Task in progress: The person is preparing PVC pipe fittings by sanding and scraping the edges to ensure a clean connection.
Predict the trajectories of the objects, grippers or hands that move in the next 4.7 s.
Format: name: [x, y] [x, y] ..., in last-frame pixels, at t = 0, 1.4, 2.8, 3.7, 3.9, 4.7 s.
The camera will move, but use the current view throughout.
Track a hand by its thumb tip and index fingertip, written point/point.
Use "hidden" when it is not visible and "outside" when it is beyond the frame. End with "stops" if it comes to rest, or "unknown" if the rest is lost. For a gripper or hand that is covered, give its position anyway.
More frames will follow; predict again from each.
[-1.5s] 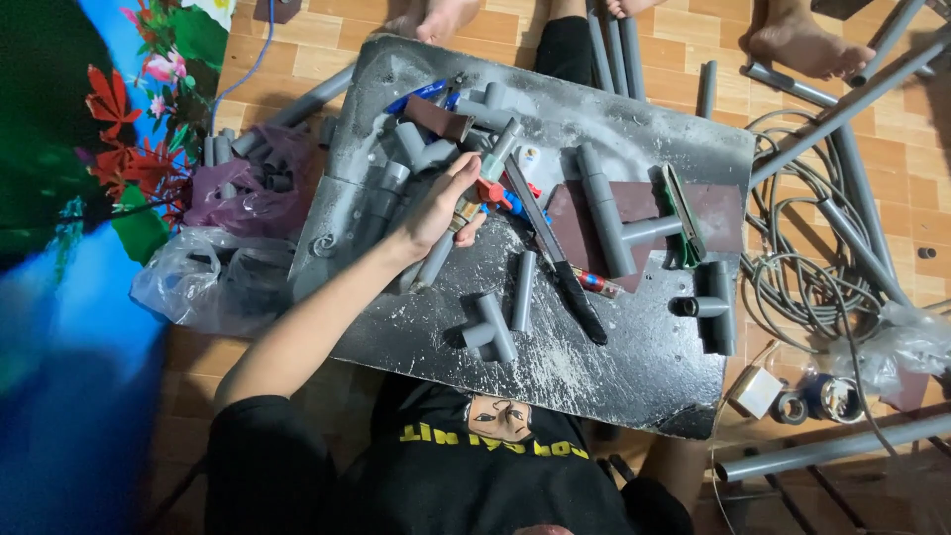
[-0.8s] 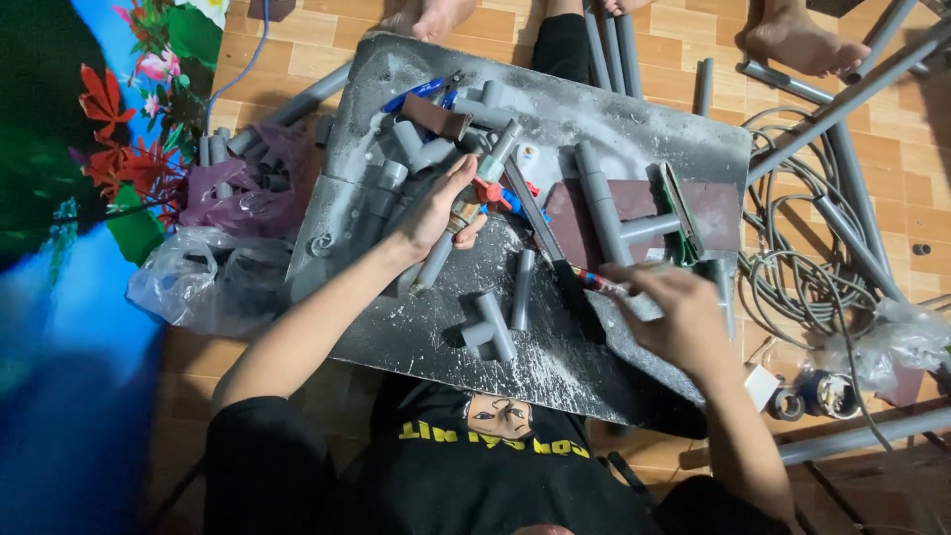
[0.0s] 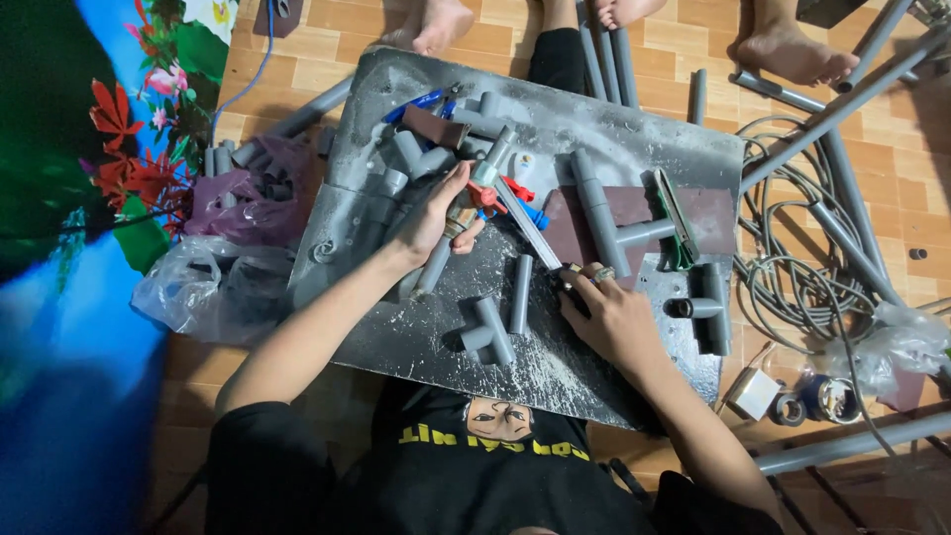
valve with red handle and pipe stub: [481, 184] [483, 194] [504, 225] [492, 214] [516, 249] [512, 250]
saw blade with black handle: [553, 262] [585, 246] [582, 244] [585, 244] [578, 241] [564, 242]
gray pipe with brass threaded end: [437, 260] [439, 260] [439, 275] [433, 279] [450, 300] [453, 306]
left hand: [462, 165]/[489, 164] [475, 173]/[490, 159] [498, 207]/[515, 193] [488, 200]/[505, 189] [511, 223]/[528, 216] [511, 235]/[522, 223]
right hand: [564, 294]/[566, 278] [606, 274]/[602, 263] [601, 265]/[595, 256] [609, 262]/[598, 257] [605, 263]/[592, 255] [582, 264]/[579, 254]

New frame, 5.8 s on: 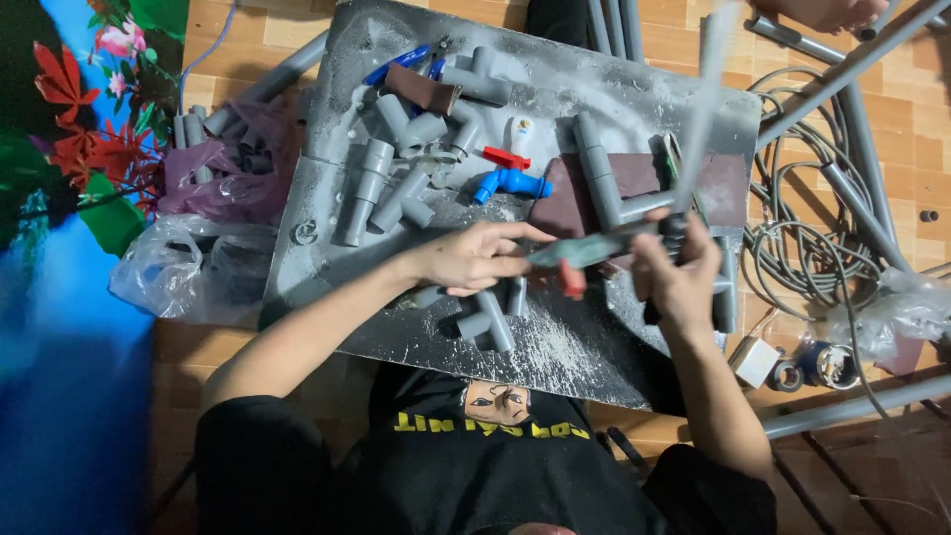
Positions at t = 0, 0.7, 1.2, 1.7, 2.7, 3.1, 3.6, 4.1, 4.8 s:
valve with red handle and pipe stub: [574, 257] [621, 217] [628, 216] [631, 221] [617, 221] [598, 233] [568, 249] [512, 183] [485, 191]
saw blade with black handle: [687, 181] [737, 188] [745, 183] [752, 190] [741, 187] [722, 192] [685, 180] [655, 174] [581, 214]
gray pipe with brass threaded end: [434, 294] [477, 237] stops
small gray PVC tee fitting: [489, 321] [489, 321] [489, 321] [492, 304] [495, 299] [487, 301] [494, 278] [502, 253] [502, 253]
short gray PVC pipe: [517, 293] [517, 293] [517, 293] [517, 293] [517, 293] [515, 268] [518, 255] [521, 243] [521, 243]
left hand: [523, 257]/[553, 241] [517, 249]/[542, 225] [487, 359]/[487, 309] [459, 317]/[462, 298] [492, 316]/[472, 293] [500, 316]/[515, 279] [529, 258]/[550, 204] [489, 191]/[516, 184] [518, 218]/[513, 175]
right hand: [637, 235]/[649, 216] [705, 208]/[703, 205] [709, 207]/[709, 204] [716, 210]/[717, 207] [703, 207]/[706, 204] [680, 213]/[683, 211] [640, 223]/[652, 211] [649, 225]/[642, 172] [622, 265]/[597, 225]

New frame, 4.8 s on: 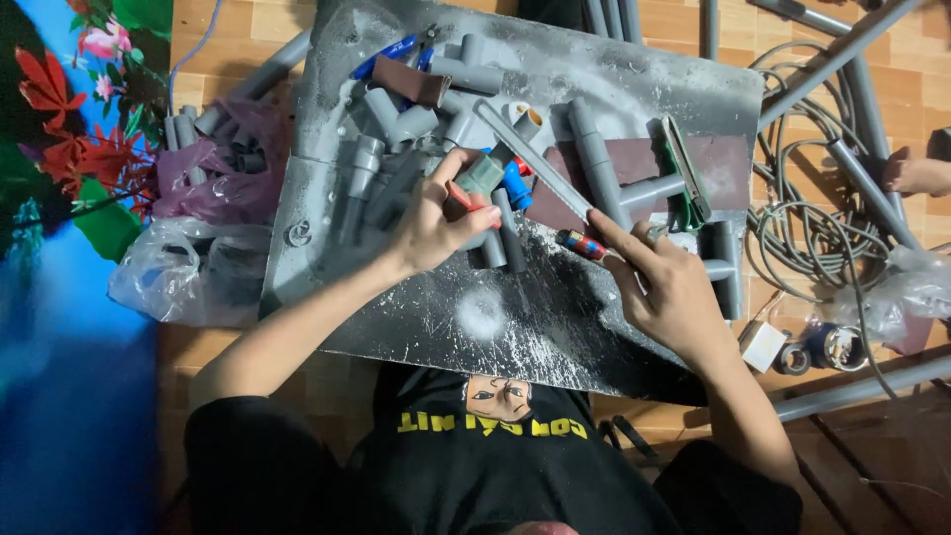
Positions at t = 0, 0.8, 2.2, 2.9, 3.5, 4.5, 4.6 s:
valve with red handle and pipe stub: [475, 183] [463, 205] [491, 231] [501, 243] [465, 218] [499, 250] [492, 255]
saw blade with black handle: [575, 204] [556, 221] [537, 201] [526, 206] [552, 220] [528, 218] [521, 225]
left hand: [510, 210]/[504, 165] [490, 227]/[471, 173] [514, 257]/[502, 211] [507, 256]/[514, 253] [496, 231]/[497, 229] [511, 271]/[516, 269] [505, 278]/[515, 269]
right hand: [619, 254]/[592, 215] [605, 262]/[575, 231] [583, 251]/[554, 217] [586, 247]/[554, 221] [593, 256]/[564, 231] [575, 254]/[547, 231] [573, 262]/[546, 241]

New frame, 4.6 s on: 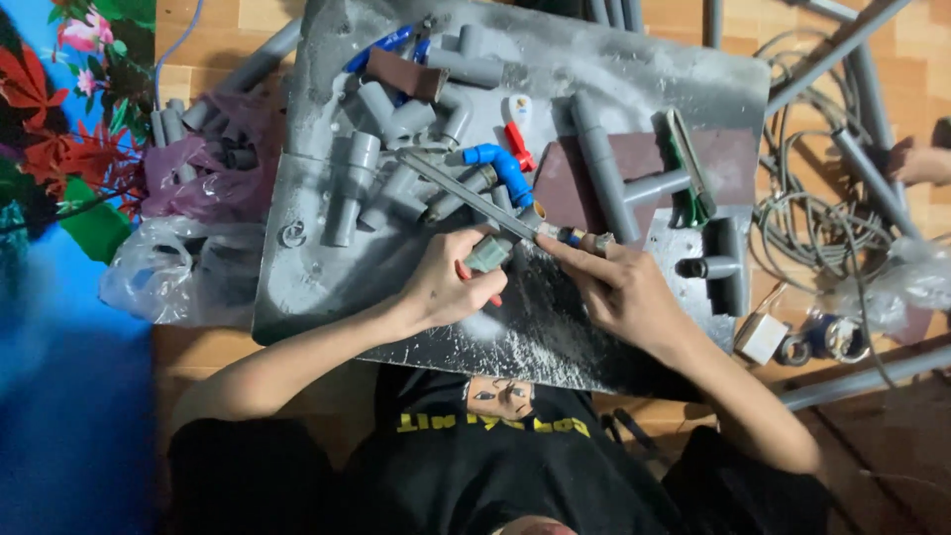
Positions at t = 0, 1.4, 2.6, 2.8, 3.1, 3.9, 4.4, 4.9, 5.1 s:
valve with red handle and pipe stub: [487, 256] [484, 217] [479, 214] [482, 211] [489, 215] [484, 213] [492, 214] stops
saw blade with black handle: [517, 226] [528, 193] [535, 215] [526, 200] [528, 202] [549, 200] [564, 220] stops
left hand: [501, 280]/[511, 270] [505, 228]/[497, 199] [482, 217]/[494, 196] [484, 218]/[498, 193] [503, 229]/[493, 184] [469, 186]/[479, 190] [495, 204]/[497, 207] stops
right hand: [570, 263]/[543, 242] [569, 246]/[533, 192] [594, 284]/[544, 228] [580, 265]/[533, 215] [578, 262]/[536, 215] [584, 256]/[558, 209] [591, 257]/[581, 228] [544, 427]/[552, 416] outside

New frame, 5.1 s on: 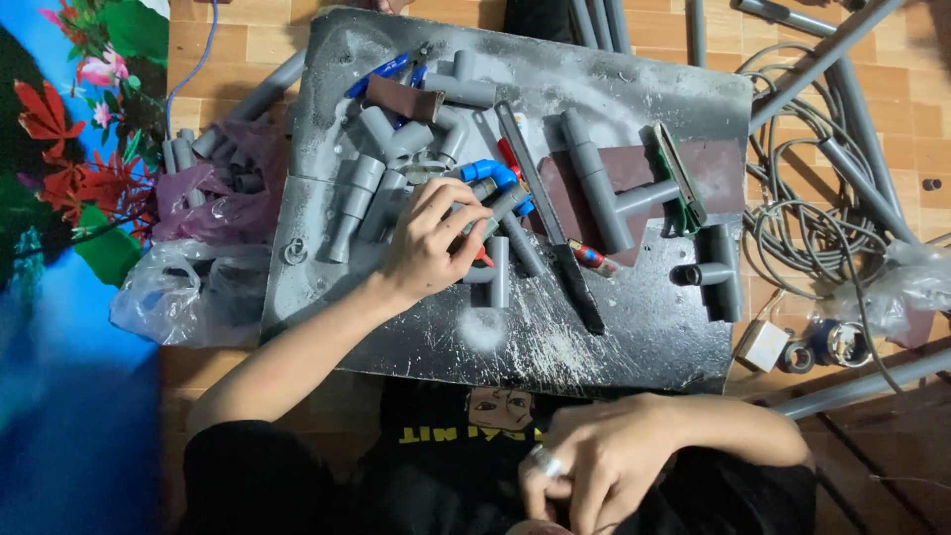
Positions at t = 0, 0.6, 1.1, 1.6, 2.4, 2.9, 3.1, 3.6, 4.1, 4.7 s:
left hand: [484, 220]/[488, 215] [485, 221]/[491, 217] [490, 216]/[497, 216] [488, 220]/[496, 216] [502, 255]/[490, 211] [496, 244]/[490, 217] [495, 243]/[493, 225] [492, 250]/[496, 227] [503, 259]/[500, 222] [503, 256]/[495, 222]
right hand: outside [574, 445]/[592, 455] [582, 511]/[607, 497] [593, 498]/[599, 479] [556, 250]/[559, 243] [558, 259]/[566, 242] [556, 263]/[566, 242] [551, 263]/[564, 230] [569, 249]/[565, 217] [573, 253]/[555, 222]

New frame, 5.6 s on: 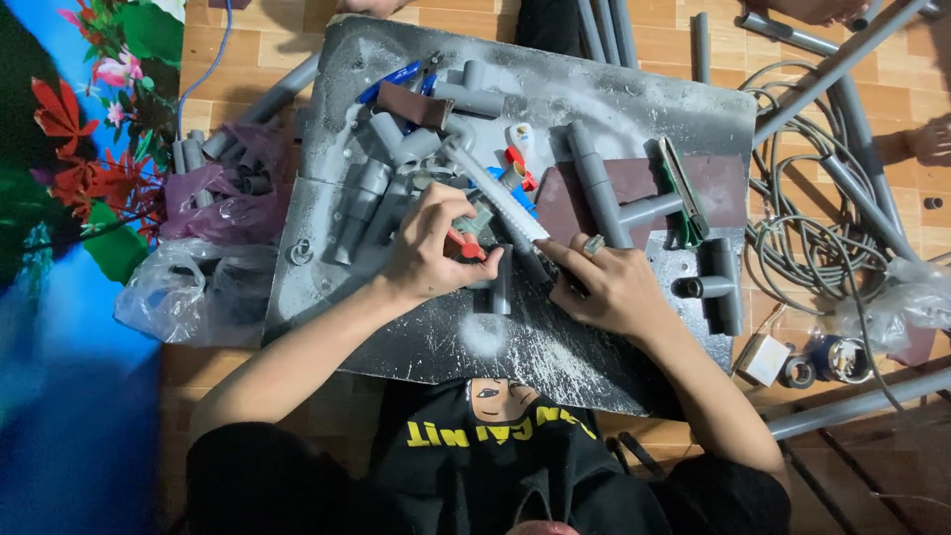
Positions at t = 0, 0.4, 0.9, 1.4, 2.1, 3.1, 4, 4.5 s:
saw blade with black handle: [529, 230] [532, 227] [532, 225] [537, 221] [543, 218] [545, 218] [554, 215] [553, 214]
left hand: [498, 244]/[477, 213] [497, 242]/[475, 213] [497, 243]/[448, 214] [495, 240]/[446, 216] [501, 241]/[457, 217] [502, 239]/[455, 214] [504, 238]/[455, 214] [507, 238]/[455, 223]
right hand: [567, 274]/[544, 246] [563, 273]/[541, 245] [564, 273]/[540, 242] [565, 270]/[545, 241] [575, 268]/[556, 238] stops

